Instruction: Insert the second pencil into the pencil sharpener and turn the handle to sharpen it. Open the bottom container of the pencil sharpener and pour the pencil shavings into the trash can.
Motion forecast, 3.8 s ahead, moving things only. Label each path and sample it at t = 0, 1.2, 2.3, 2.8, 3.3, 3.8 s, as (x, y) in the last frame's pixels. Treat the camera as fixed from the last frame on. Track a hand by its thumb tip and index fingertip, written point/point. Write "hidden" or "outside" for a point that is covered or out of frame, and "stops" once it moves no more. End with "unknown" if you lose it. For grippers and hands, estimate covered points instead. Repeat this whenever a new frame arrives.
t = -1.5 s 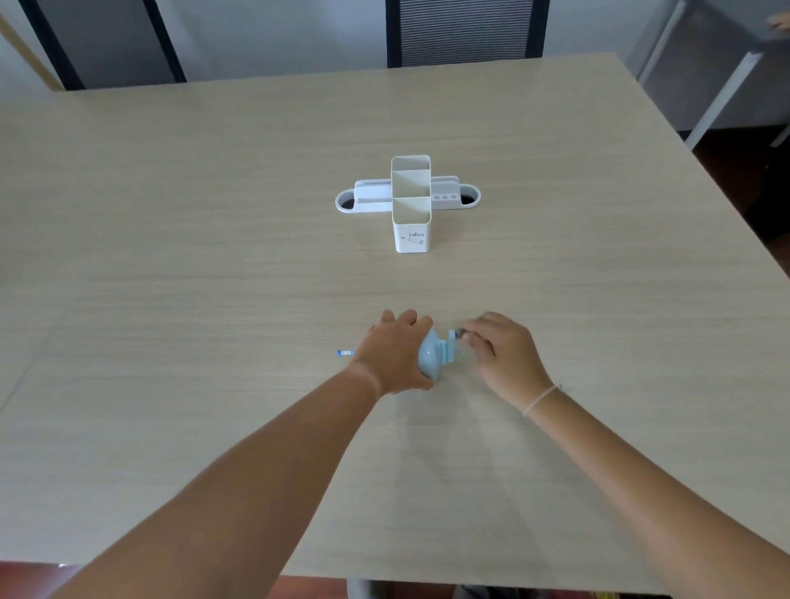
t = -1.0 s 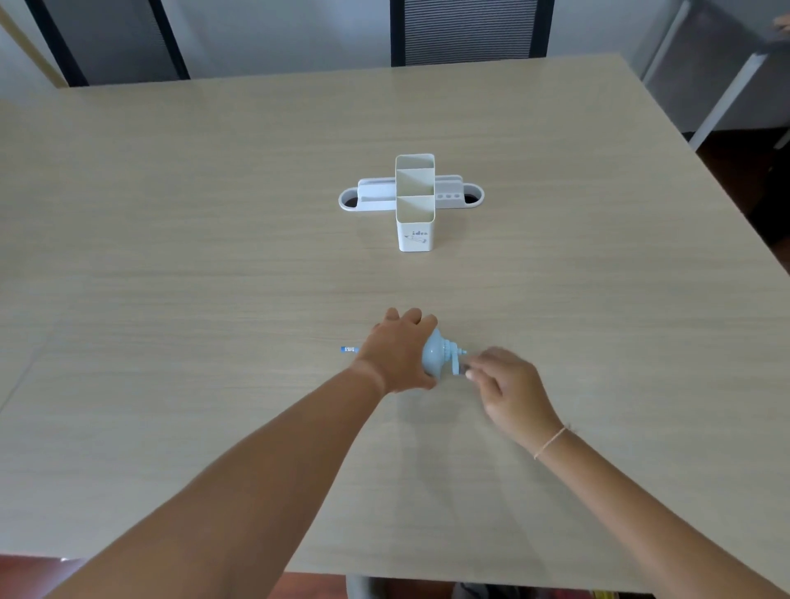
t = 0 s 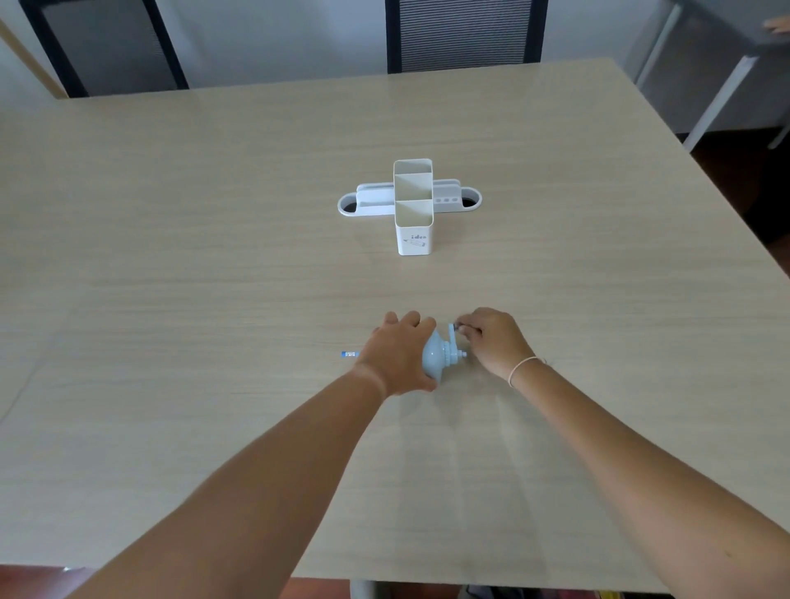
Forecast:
light blue crank pencil sharpener: (432, 356) (432, 354) (408, 364) stops
blue pencil with red tip: (351, 353) (351, 353) (366, 353) (367, 353) (323, 347) (327, 355)
left hand: (434, 384)/(424, 337) (436, 386)/(430, 330) (357, 352)/(360, 357) (358, 346)/(347, 364) (297, 345)/(302, 350) (317, 375)/(316, 394)
right hand: (466, 325)/(455, 330) (474, 329)/(462, 337) (393, 367)/(399, 337) (397, 366)/(402, 349) (396, 364)/(399, 338) (395, 368)/(403, 352)

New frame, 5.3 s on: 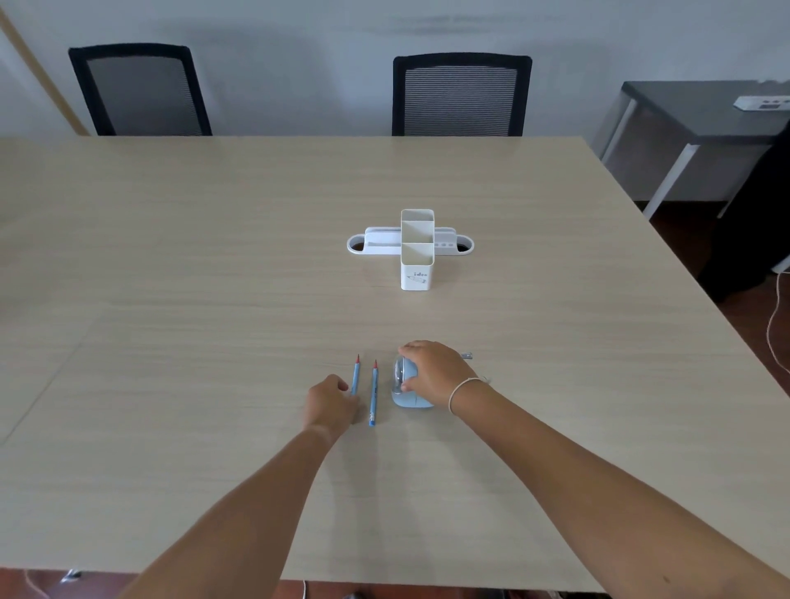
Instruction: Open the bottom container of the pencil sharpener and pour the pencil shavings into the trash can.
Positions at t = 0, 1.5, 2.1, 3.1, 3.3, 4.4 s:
translucent shavings container: hidden hidden hidden (446, 394) (449, 392) (605, 490)
left hand: (351, 395)/(349, 390) (384, 396)/(379, 377) (419, 391)/(421, 348) (421, 388)/(425, 345) (422, 389)/(425, 345) (546, 438)/(564, 394)
right hand: (402, 386)/(406, 355) (444, 426)/(439, 403) (447, 420)/(455, 388) (434, 402)/(435, 386) (450, 404)/(452, 393) (604, 523)/(641, 496)

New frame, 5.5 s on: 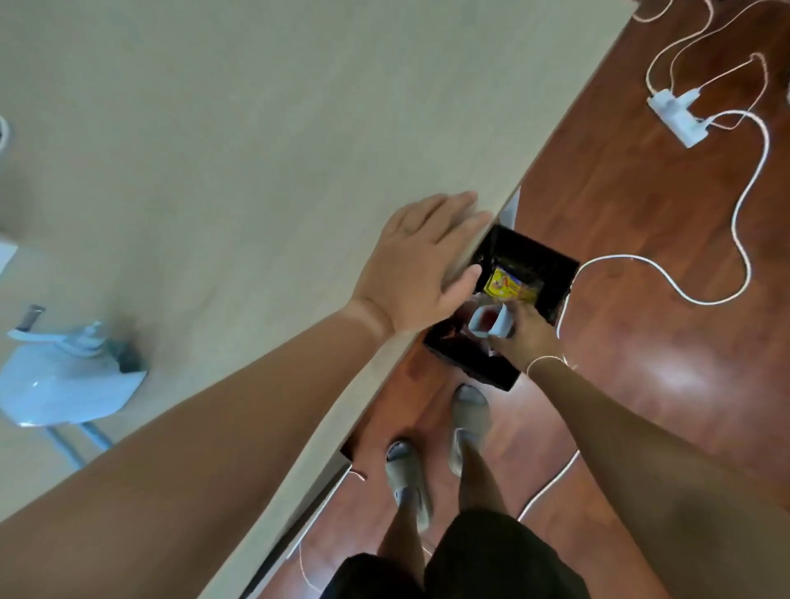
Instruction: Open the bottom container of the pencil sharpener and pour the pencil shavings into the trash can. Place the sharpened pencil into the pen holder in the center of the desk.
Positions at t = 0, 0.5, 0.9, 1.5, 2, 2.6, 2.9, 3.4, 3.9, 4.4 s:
light blue crank pencil sharpener: (64, 380) (64, 380) (64, 380) (64, 380) (64, 380) (64, 380) (67, 381) (72, 383) (91, 367) (94, 363)
translucent shavings container: (490, 321) (489, 322) (489, 321) (490, 319) (529, 303) (502, 181) (311, 202) (159, 296) (138, 329) (133, 346)
left hand: (473, 262)/(481, 213) (463, 250)/(481, 207) (464, 250)/(480, 208) (462, 253)/(477, 212) (454, 246)/(474, 205) (276, 196)/(287, 136) (67, 248)/(67, 178) (34, 383)/outside (62, 393)/(11, 337) (61, 393)/(11, 336)
right hand: (489, 340)/(504, 307) (480, 331)/(506, 306) (484, 328)/(510, 308) (477, 327)/(503, 303) (529, 330)/(545, 290) (500, 233)/(537, 153) (328, 250)/(327, 172) (193, 304)/(149, 267) (169, 335)/(122, 298) (152, 360)/(96, 326)

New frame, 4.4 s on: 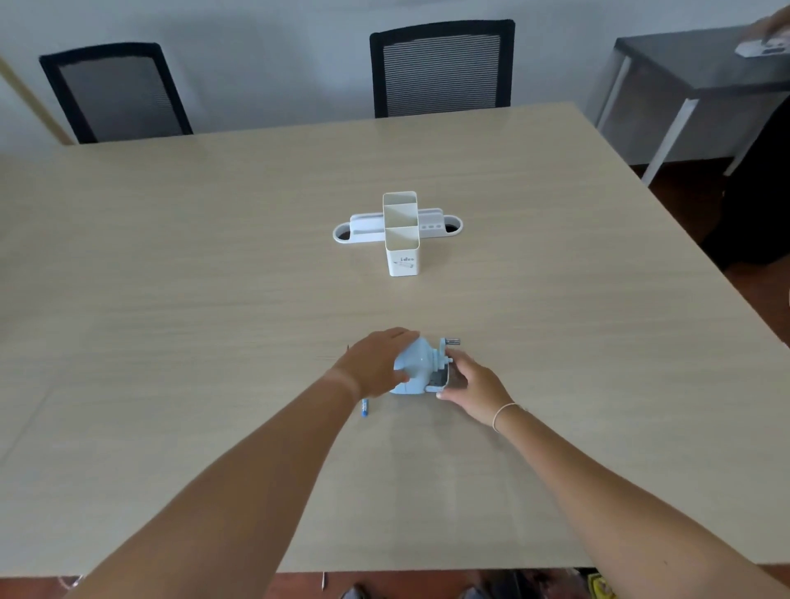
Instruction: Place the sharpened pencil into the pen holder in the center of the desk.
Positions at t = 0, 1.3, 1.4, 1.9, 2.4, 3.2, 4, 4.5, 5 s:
blue pencil with red tip: (346, 382) (346, 382) (346, 382) (344, 380) (330, 369) (315, 234) (384, 208) (387, 222) (384, 227)
blue pencil with red tip: (365, 405) (365, 405) (365, 405) (362, 381) (357, 377) (367, 205) (432, 213) (416, 230) (409, 238)
left hand: (405, 371)/(414, 327) (329, 376)/(327, 370) (329, 381)/(329, 378) (340, 391)/(334, 394) (318, 387)/(317, 386) (303, 262)/(308, 254) (384, 214)/(387, 212) (389, 231)/(390, 232) (389, 234)/(388, 235)
right hand: (439, 395)/(435, 353) (393, 409)/(393, 419) (379, 412)/(378, 417) (358, 406)/(363, 415) (357, 402)/(357, 407) (352, 247)/(355, 246) (430, 216)/(419, 229) (415, 233)/(414, 248) (410, 241)/(411, 256)

